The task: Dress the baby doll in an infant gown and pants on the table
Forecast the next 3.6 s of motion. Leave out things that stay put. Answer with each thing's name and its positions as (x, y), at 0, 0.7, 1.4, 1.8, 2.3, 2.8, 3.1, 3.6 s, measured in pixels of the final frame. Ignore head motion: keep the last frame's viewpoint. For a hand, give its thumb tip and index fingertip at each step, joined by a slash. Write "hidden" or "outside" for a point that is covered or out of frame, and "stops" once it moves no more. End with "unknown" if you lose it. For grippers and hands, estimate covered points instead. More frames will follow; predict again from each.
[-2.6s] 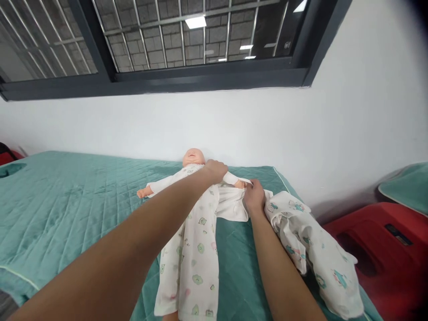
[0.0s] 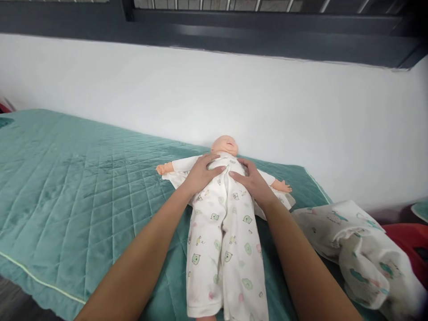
white baby pants with green and pink print: (226, 236) (221, 245) (220, 247) (220, 253) (221, 248) (219, 231) (218, 244) (215, 250)
left hand: (224, 166)/(222, 157) (223, 177)/(219, 176) (201, 201)/(196, 200) (195, 211)/(192, 207) (198, 206)/(202, 200) (202, 191)/(207, 186) (195, 227)/(202, 220) (208, 240)/(206, 233)
right hand: (230, 172)/(237, 160) (231, 181)/(241, 184) (235, 198)/(242, 201) (249, 215)/(251, 218) (243, 226)/(245, 209) (242, 215)/(242, 210) (246, 218)/(250, 222) (234, 295)/(247, 302)

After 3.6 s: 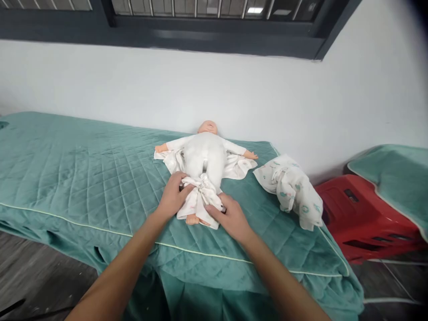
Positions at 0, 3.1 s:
white baby pants with green and pink print: (201, 200) (112, 203)
left hand: (192, 184)/(191, 181) (104, 165)/(107, 160)
right hand: (207, 205)/(216, 212) (147, 217)/(149, 217)

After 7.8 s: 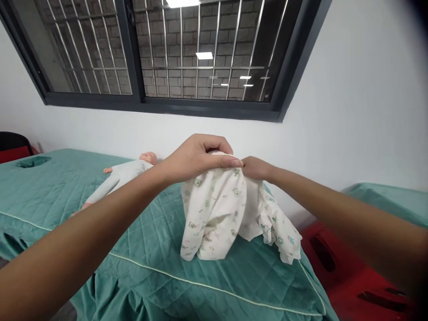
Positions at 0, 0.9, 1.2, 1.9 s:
white baby pants with green and pink print: (214, 210) (208, 227) (208, 222) (196, 203)
white infant gown with green and pink print: (250, 210) (235, 203) (237, 205) (215, 180)
left hand: (241, 157)/(229, 164) (218, 194)/(220, 185) (204, 177)/(195, 176) (204, 189)/(197, 164)
right hand: (231, 175)/(238, 177) (217, 181)/(210, 174) (229, 177)/(219, 171) (218, 168)/(210, 165)

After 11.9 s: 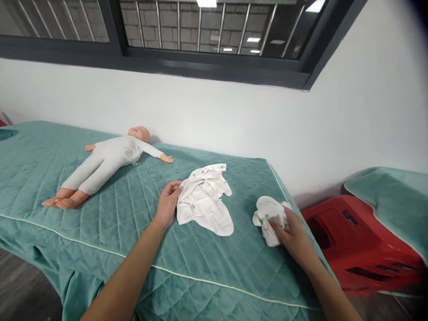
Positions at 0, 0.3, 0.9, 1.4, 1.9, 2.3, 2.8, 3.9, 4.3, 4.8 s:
white infant gown with teal print: (204, 200) (204, 200) (204, 199) (203, 199) (201, 200) (201, 200) (201, 200) (221, 192) (210, 213) (203, 216)
white baby pants with teal print: hidden (262, 217) (279, 218) (289, 222) (293, 226) (304, 232) stops
left hand: (184, 185)/(182, 184) (184, 185)/(182, 184) (184, 185)/(182, 184) (182, 185)/(179, 183) (176, 199)/(174, 195) (161, 274)/(158, 266) (153, 252)/(155, 250) (147, 149)/(157, 141) (169, 173)/(176, 170) (193, 187)/(190, 182)

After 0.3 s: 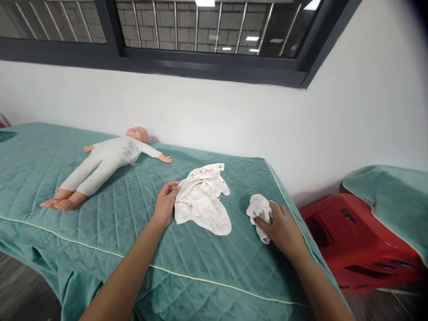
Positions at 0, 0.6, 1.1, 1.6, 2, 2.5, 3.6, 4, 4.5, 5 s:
white infant gown with teal print: (202, 200) (201, 198) (201, 198) (199, 200) (199, 200) (199, 200) (217, 192) (208, 213) (202, 216) (203, 206)
white baby pants with teal print: (261, 217) (278, 217) (287, 221) (291, 225) (302, 231) stops
left hand: (182, 185)/(180, 184) (181, 185)/(180, 184) (179, 185)/(177, 183) (174, 199)/(172, 195) (159, 273)/(156, 265) (150, 252)/(153, 250) (143, 150)/(153, 142) (167, 173)/(173, 170) (191, 187)/(189, 182) (197, 180)/(192, 168)
right hand: (257, 215)/(264, 203) (282, 219)/(288, 215) (293, 224)/(310, 215) (285, 246)/(303, 230) (257, 289)/(260, 291) (251, 263)/(253, 269) (276, 155)/(265, 148) (244, 184)/(238, 176) (205, 191)/(216, 186) (215, 183)/(223, 170)

